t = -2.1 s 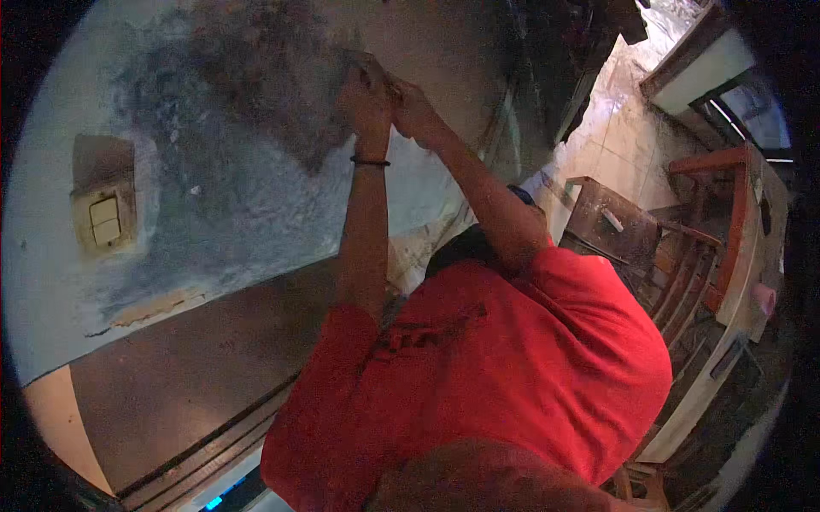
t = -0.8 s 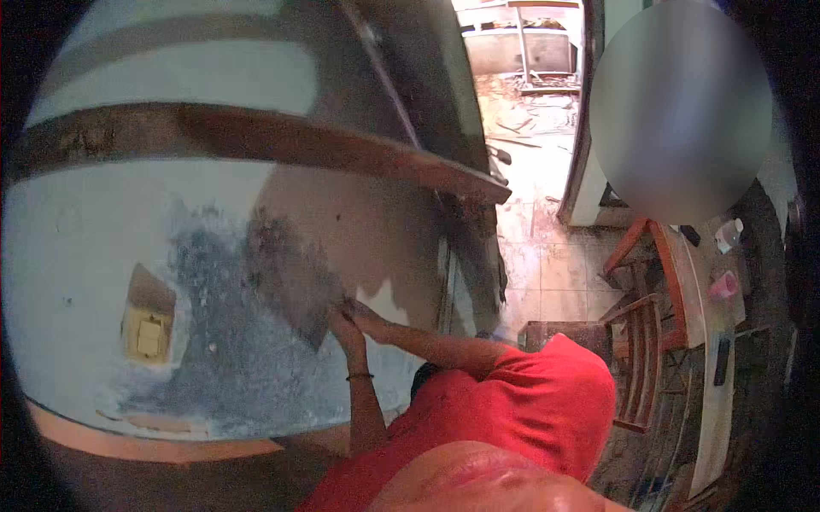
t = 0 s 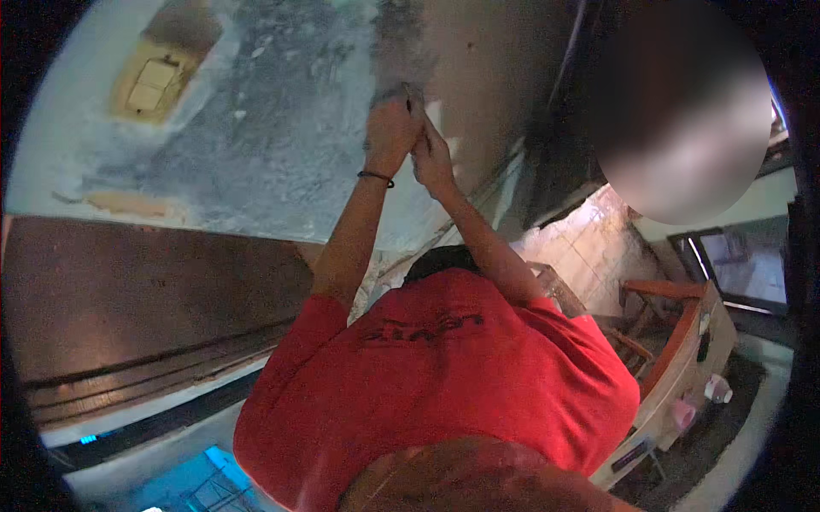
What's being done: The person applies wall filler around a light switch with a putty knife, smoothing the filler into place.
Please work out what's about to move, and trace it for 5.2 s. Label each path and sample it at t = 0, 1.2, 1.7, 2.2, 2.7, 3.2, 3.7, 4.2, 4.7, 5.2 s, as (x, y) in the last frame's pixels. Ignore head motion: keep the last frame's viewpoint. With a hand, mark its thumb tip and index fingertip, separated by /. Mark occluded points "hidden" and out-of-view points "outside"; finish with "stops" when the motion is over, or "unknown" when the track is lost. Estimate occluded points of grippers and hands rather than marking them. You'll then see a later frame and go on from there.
putty knife with wooden handle: (405, 101) (415, 92) (408, 82) (418, 65) (391, 28) outside (458, 89) (500, 237) (470, 259) (427, 249)
left hand: (420, 103)/(411, 101) (414, 99)/(405, 94) (412, 82)/(403, 74) (419, 76)/(414, 65) (398, 52)/(394, 41) (388, 0)/(378, 3) (417, 111)/(410, 100) (364, 303)/(369, 312) (371, 306)/(373, 304) (416, 255)/(418, 253)
right hand: (418, 132)/(419, 116) (417, 116)/(416, 99) (416, 102)/(413, 85) (422, 98)/(421, 79) (413, 66)/(405, 46) (399, 26)/(392, 10) (461, 107)/(460, 93) (499, 259)/(517, 235) (465, 272)/(487, 270) (443, 267)/(438, 247)

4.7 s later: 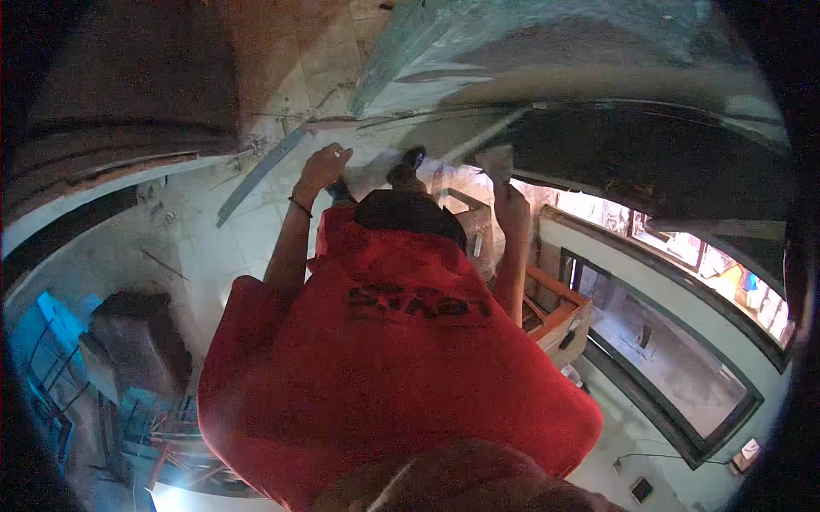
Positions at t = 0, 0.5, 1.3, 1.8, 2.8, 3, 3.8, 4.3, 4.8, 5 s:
putty knife with wooden handle: (498, 173) (463, 137) (509, 74) (507, 66) (509, 60) (505, 61) (532, 59) (513, 79) (409, 143) (373, 181)
left hand: (354, 155)/(347, 154) (466, 139)/(453, 136) (500, 85)/(500, 74) (502, 71)/(488, 64) (495, 68)/(488, 59) (492, 63)/(482, 52) (529, 64)/(516, 64) (515, 91)/(508, 93) (406, 140)/(407, 150) (365, 173)/(369, 193)
right hand: (494, 181)/(501, 189) (459, 161)/(464, 141) (497, 90)/(494, 81) (496, 86)/(497, 77) (502, 82)/(493, 73) (509, 88)/(501, 78) (527, 83)/(531, 74) (504, 102)/(483, 110) (502, 157)/(490, 142) (510, 176)/(508, 154)

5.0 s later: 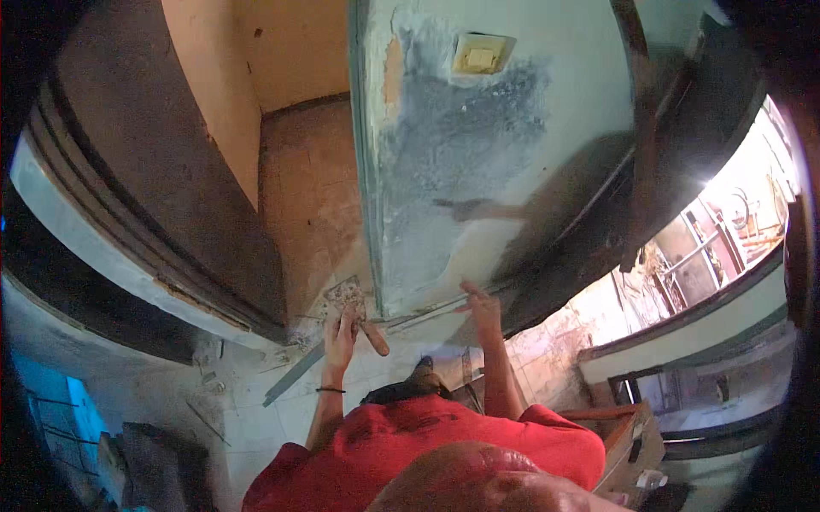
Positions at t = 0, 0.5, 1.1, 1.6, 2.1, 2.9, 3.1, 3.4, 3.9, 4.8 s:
putty knife with wooden handle: (355, 314) (365, 343) (424, 130) (421, 60) (425, 56) (424, 49) (434, 51) (428, 45) stops
left hand: (348, 307)/(354, 324) (352, 337)/(360, 351) (416, 127)/(414, 149) (418, 47)/(419, 58) (423, 35)/(424, 47) (423, 31)/(412, 44) (433, 23)/(414, 34) (436, 31)/(435, 44) (425, 28)/(423, 41) (433, 28)/(423, 36)
right hand: (469, 297)/(464, 282) (427, 329)/(428, 313) (433, 167)/(447, 128) (443, 88)/(439, 71) (435, 79)/(431, 59) (439, 77)/(434, 57) (436, 78)/(433, 59) (441, 73)/(436, 55) stops

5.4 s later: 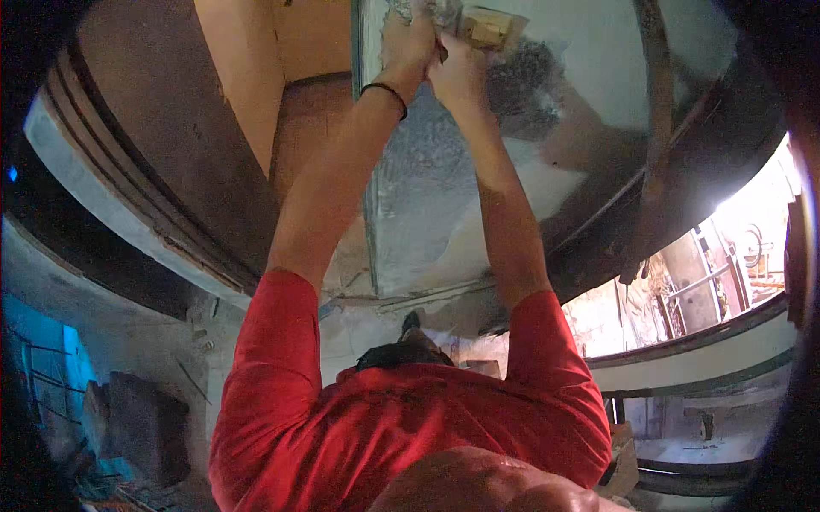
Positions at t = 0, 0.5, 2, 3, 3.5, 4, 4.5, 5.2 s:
putty knife with wooden handle: (434, 24) (415, 15) (497, 304) (486, 324) (463, 305) (434, 282) (429, 76) (423, 14)
left hand: outside/(414, 11) (401, 4)/(398, 17) (305, 350)/(295, 340) (301, 304)/(313, 289) (292, 268)/(304, 254) (309, 315)/(323, 303) (429, 79)/(438, 95) (425, 4)/(428, 28)
right hand: (422, 42)/(420, 26) (423, 42)/(419, 23) (483, 309)/(481, 300) (520, 314)/(518, 311) (449, 348)/(442, 345) (443, 300)/(438, 288) (447, 114)/(445, 95) (438, 42)/(435, 26)

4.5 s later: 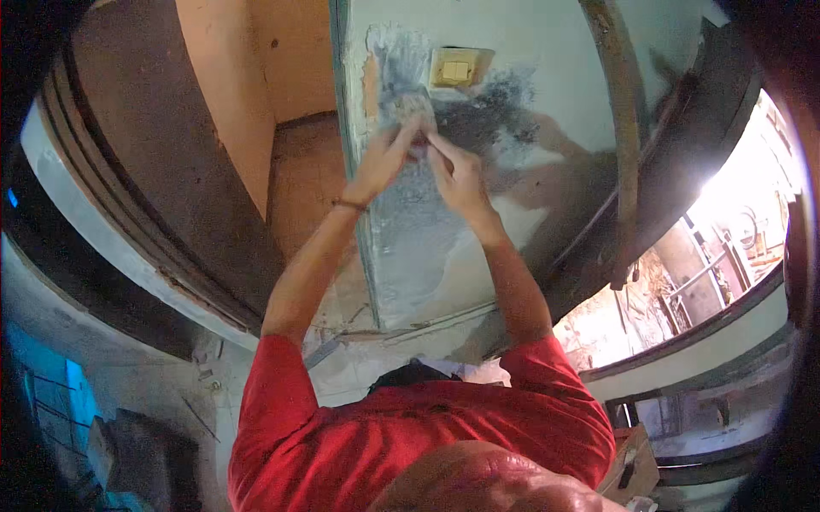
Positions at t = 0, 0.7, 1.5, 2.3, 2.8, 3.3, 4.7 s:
putty knife with wooden handle: (415, 119) (406, 61) (407, 66) (412, 35) (399, 50) (407, 41) (405, 52)
left hand: (415, 123)/(424, 135) (407, 51)/(412, 72) (399, 53)/(402, 66) (423, 21)/(416, 55) (401, 44)/(403, 71) (414, 26)/(412, 48) (407, 28)/(406, 64)
right hand: (433, 153)/(430, 135) (420, 87)/(417, 71) (419, 93)/(416, 79) (434, 68)/(432, 52) (416, 81)/(413, 65) (426, 68)/(423, 51) (409, 77)/(408, 66)

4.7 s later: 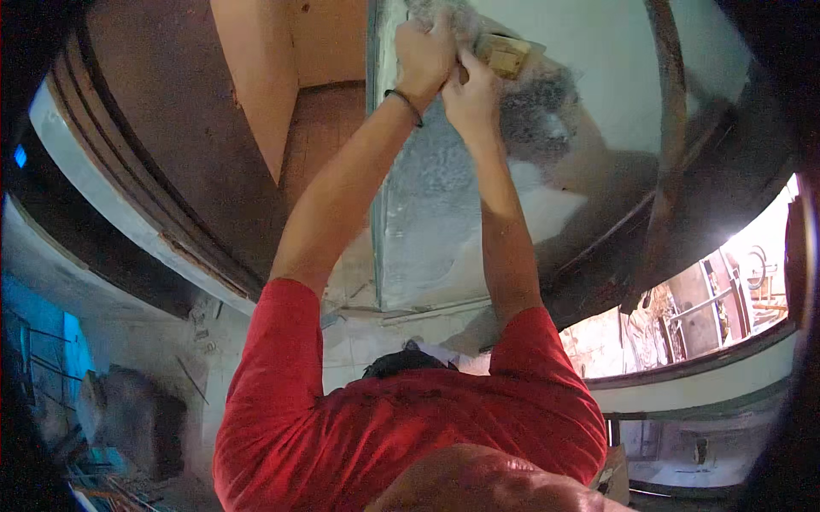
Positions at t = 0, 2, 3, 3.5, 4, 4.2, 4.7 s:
putty knife with wooden handle: (450, 29) hidden hidden (399, 307) (372, 308) (329, 297) (377, 308)
left hand: (455, 4)/(449, 43) (328, 435)/(324, 435) (354, 443)/(354, 440) (311, 406)/(306, 403) (296, 379)/(292, 377) (304, 421)/(307, 420) (292, 394)/(296, 394)
right hand: (451, 57)/(450, 45) (493, 405)/(495, 402) (481, 367)/(481, 362) (412, 319)/(403, 308) (376, 305)/(373, 306) (340, 305)/(337, 298) (376, 323)/(382, 309)

